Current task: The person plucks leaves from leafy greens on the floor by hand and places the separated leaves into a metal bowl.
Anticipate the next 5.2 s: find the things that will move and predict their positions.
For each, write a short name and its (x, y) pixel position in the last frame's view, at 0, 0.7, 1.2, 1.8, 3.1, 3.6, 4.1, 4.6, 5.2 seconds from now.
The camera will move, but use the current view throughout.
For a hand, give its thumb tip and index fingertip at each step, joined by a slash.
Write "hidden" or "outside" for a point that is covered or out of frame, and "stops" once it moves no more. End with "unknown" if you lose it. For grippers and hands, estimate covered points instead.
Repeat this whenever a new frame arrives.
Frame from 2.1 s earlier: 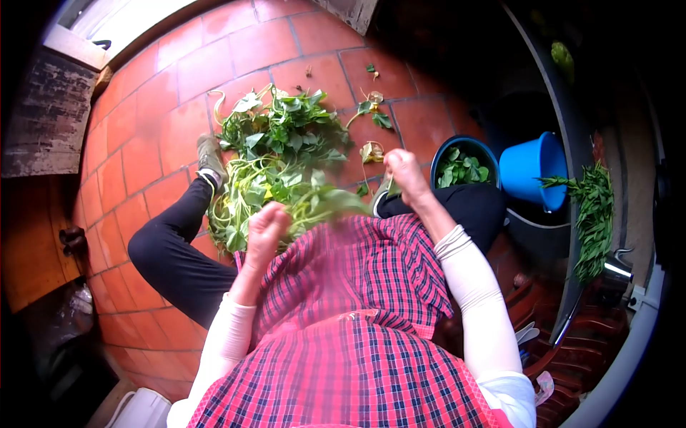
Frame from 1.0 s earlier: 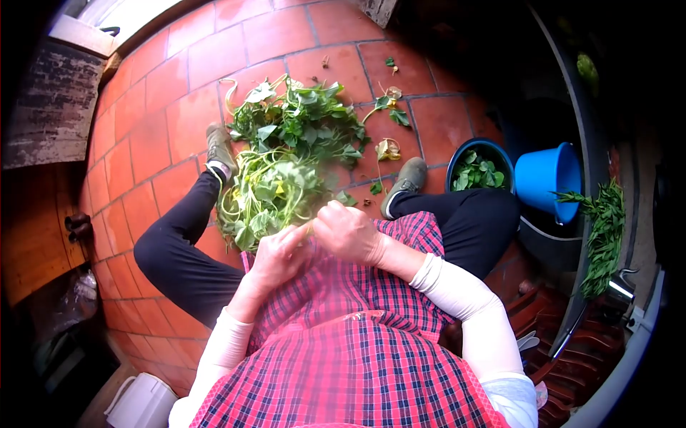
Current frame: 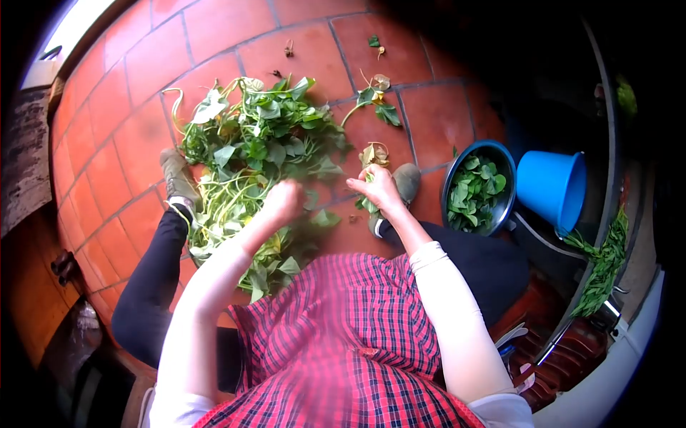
leafy green sprig: hidden (323, 178) (327, 278) (381, 335) (271, 132) hidden hidden hidden hidden
leafy green stem: hidden hidden hidden hidden hidden hidden (296, 92) (301, 256) (320, 308)
handful of plucked leaves: (367, 195) (386, 208) hidden hidden (486, 211) hidden hidden hidden hidden
left hand: (307, 199)/(299, 201) (315, 212)/(322, 193) (318, 283)/(332, 281) (384, 333)/(376, 334) (275, 170)/(278, 162) (319, 195)/(321, 187) (272, 130)/(273, 124) (268, 275)/(281, 261) (294, 308)/(302, 306)
right hand: (349, 181)/(361, 182) (369, 190)/(374, 187) (362, 333)/(350, 334) (395, 342)/(402, 333) (484, 190)/(484, 174) (452, 243)/(455, 214) (468, 227)/(468, 201) (432, 278)/(428, 272) (334, 307)/(306, 287)

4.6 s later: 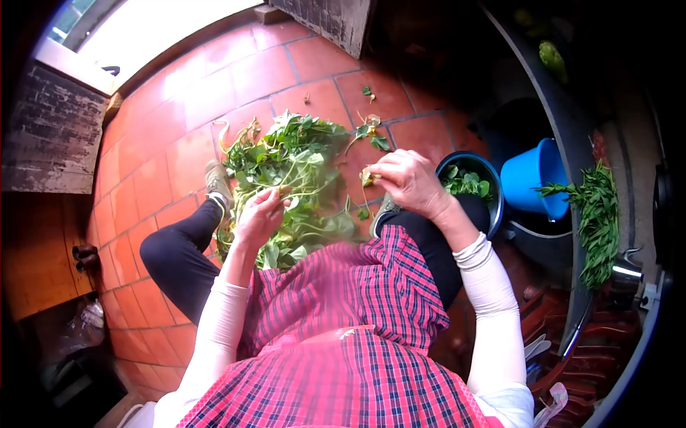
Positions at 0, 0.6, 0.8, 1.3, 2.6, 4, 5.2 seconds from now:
leafy green stem: (300, 182) (310, 223) (311, 236) (312, 275) (304, 221) hidden hidden
bunch of leafy green vines: (292, 150) (292, 150) (292, 150) (292, 150) (292, 150) (279, 132) (290, 169)
left hand: (277, 192)/(287, 187) (291, 218)/(297, 222) (310, 234)/(314, 235) (312, 261)/(310, 257) (295, 244)/(295, 243) (271, 149)/(270, 138) (256, 181)/(261, 170)
right hand: (383, 179)/(376, 170) (321, 228)/(300, 197) (325, 230)/(321, 223) (323, 257)/(323, 253) (464, 142)/(460, 135) (394, 169)/(391, 158) (391, 170)/(390, 163)

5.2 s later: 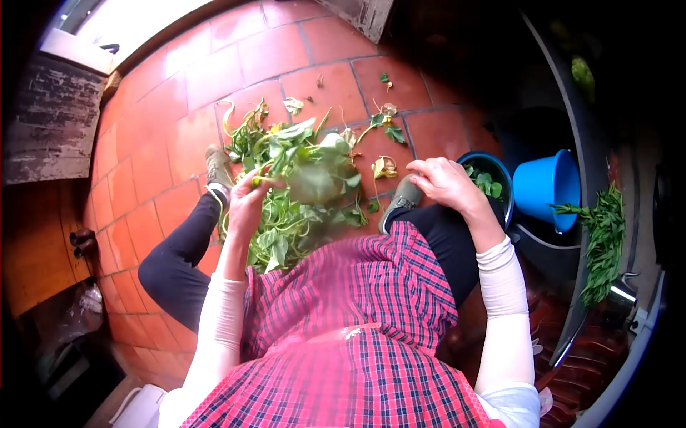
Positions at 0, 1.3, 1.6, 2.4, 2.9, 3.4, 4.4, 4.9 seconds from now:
bunch of leafy green vines: (305, 166) (286, 203) (289, 213) (294, 210) (288, 206) (288, 205) (266, 207) (270, 213)
handful of plucked leaves: hidden hidden hidden (357, 188) (353, 178) (349, 169) (347, 175) (345, 178)
left hand: (268, 179)/(274, 166) (283, 237)/(287, 231) (288, 244)/(293, 243) (247, 221)/(254, 224) (249, 219)/(254, 228) (242, 229)/(245, 232) (246, 222)/(252, 226) (248, 225)/(258, 230)
right hand: (417, 178)/(416, 169) (325, 212)/(327, 211) (308, 216)/(301, 210) (341, 161)/(338, 164) (303, 230)/(301, 223) (352, 145)/(348, 150) (312, 222)/(300, 211) (345, 152)/(341, 161)

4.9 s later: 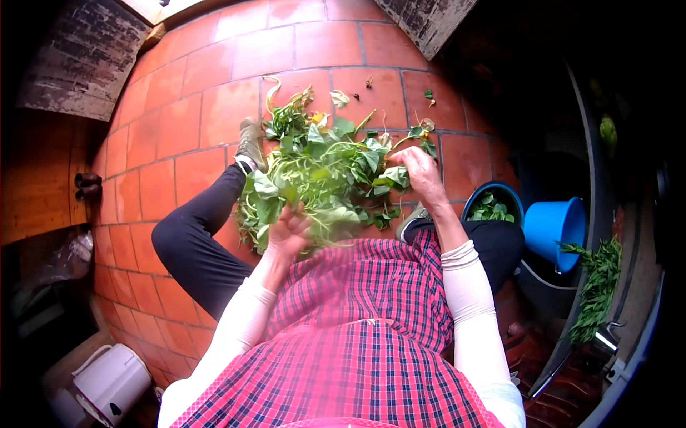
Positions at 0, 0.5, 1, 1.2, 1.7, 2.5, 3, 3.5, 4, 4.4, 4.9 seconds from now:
bunch of leafy green vines: (309, 195) (307, 189) (329, 193) (327, 196) (338, 165) (359, 149) (366, 174) (366, 191) (363, 200) (360, 201) (354, 199)
handful of plucked leaves: (397, 177) (391, 187) (380, 186) (395, 182) (440, 171) (432, 192) hidden hidden hidden hidden hidden
left hand: (287, 201)/(297, 208) (298, 198)/(304, 206) (320, 203)/(320, 200) (331, 236)/(322, 212) (331, 142)/(329, 142) (337, 138)/(340, 134) (344, 196)/(345, 182) (349, 206)/(352, 196) (358, 212)/(359, 213) (353, 227)/(362, 224) (348, 225)/(362, 217)
right hand: (402, 153)/(395, 160) (372, 172)/(380, 170) (363, 184)/(362, 175) (382, 174)/(379, 168) (428, 157)/(429, 152) (414, 186)/(415, 180) (416, 206)/(416, 201) (382, 212)/(380, 198) (406, 179)/(408, 182) (369, 200)/(377, 211) (374, 202)/(376, 198)

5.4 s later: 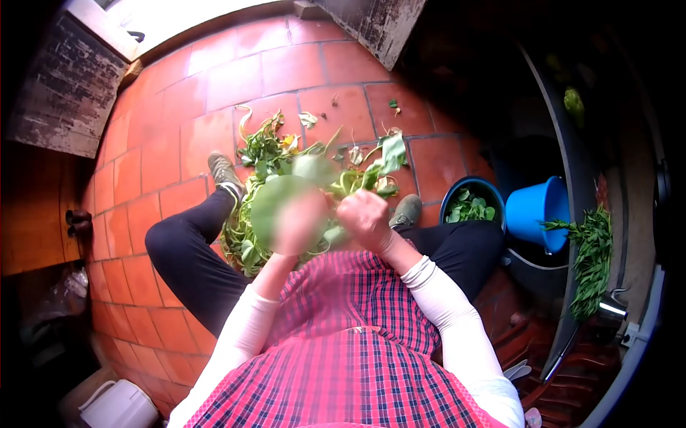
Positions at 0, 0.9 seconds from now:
left hand: (325, 203)/(326, 197) (311, 205)/(316, 199)
right hand: (343, 215)/(345, 215) (406, 179)/(402, 174)

